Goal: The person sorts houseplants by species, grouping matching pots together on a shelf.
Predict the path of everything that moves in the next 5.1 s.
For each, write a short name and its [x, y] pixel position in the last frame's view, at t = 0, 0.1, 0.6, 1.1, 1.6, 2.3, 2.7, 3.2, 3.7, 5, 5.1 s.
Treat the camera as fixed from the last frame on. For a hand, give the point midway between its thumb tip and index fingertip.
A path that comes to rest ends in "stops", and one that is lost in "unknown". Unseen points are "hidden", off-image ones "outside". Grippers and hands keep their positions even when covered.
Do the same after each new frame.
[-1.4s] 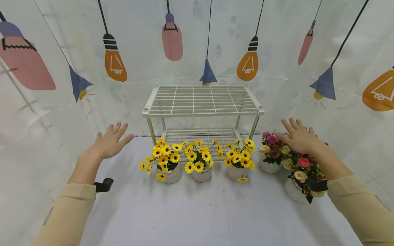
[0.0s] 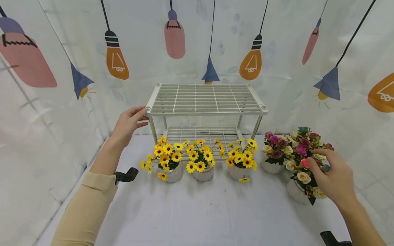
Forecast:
white pot of coral and cream roses: [303, 180] [303, 180] [303, 180] [303, 180] [306, 180] [304, 178] [308, 172] [304, 150] [278, 119] [191, 76] [183, 77]
right hand: [308, 156] [318, 158] [348, 188] [310, 200] [300, 190] [299, 189] [303, 178] [292, 157] [261, 129] [183, 90] [177, 91]

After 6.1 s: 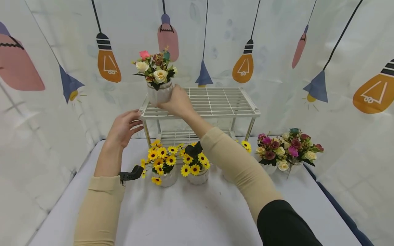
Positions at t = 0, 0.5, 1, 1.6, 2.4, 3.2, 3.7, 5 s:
right hand: [157, 96] [188, 100] [221, 122] [263, 139] [286, 171] [293, 172] [290, 168] [296, 162]

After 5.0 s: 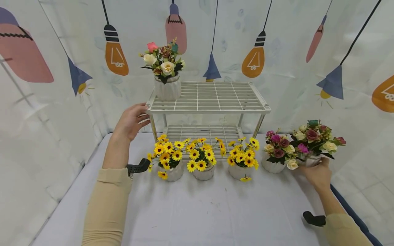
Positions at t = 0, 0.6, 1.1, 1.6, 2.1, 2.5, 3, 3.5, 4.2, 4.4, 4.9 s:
twine-tied pot of burgundy and cream roses: [313, 144] [336, 129] [316, 112] [297, 88] [266, 73] [238, 68] [213, 66] [207, 68] stops
right hand: [306, 161] [320, 146] [299, 131] [280, 111] [252, 98] [230, 92] [209, 89] [202, 88] [218, 93] [231, 97] [269, 107]

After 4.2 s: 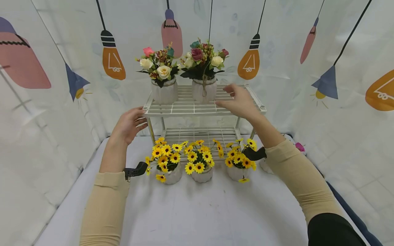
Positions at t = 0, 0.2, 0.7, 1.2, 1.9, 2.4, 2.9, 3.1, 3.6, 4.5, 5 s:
white pot of magenta and cream roses: [273, 152] [273, 152] [273, 152] [273, 152] [273, 152] [273, 152] [273, 152] [273, 152] [273, 151] [275, 149] [290, 134]
right hand: [215, 95] [226, 99] [264, 108] [301, 131] [289, 171] [274, 171] [269, 168] [269, 167] [269, 164] [272, 164] [282, 147]

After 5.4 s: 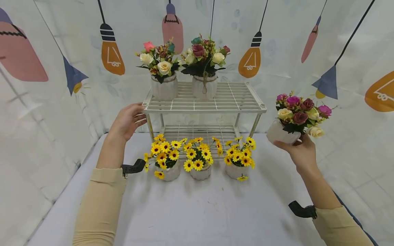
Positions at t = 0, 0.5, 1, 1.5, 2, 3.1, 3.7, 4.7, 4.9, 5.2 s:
white pot of magenta and cream roses: [294, 120] [299, 101] [296, 81] [274, 68] [253, 68] [243, 70] stops
right hand: [282, 133] [283, 115] [279, 97] [260, 87] [244, 87] [246, 86] [271, 104] [250, 163] [246, 166] [240, 173]

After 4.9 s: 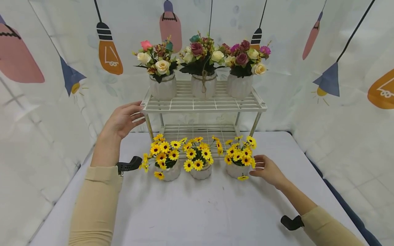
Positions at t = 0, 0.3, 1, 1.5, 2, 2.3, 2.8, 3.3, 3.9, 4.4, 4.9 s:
white pot of yellow sunflowers: [238, 159] [238, 159] [238, 159] [238, 159] [237, 158] [239, 158] [241, 147] [236, 139] [231, 135] stops
right hand: [247, 166] [240, 172] [235, 168] [234, 168] [234, 168] [236, 169] [235, 158] [228, 151] [226, 147] [229, 149] [219, 163]

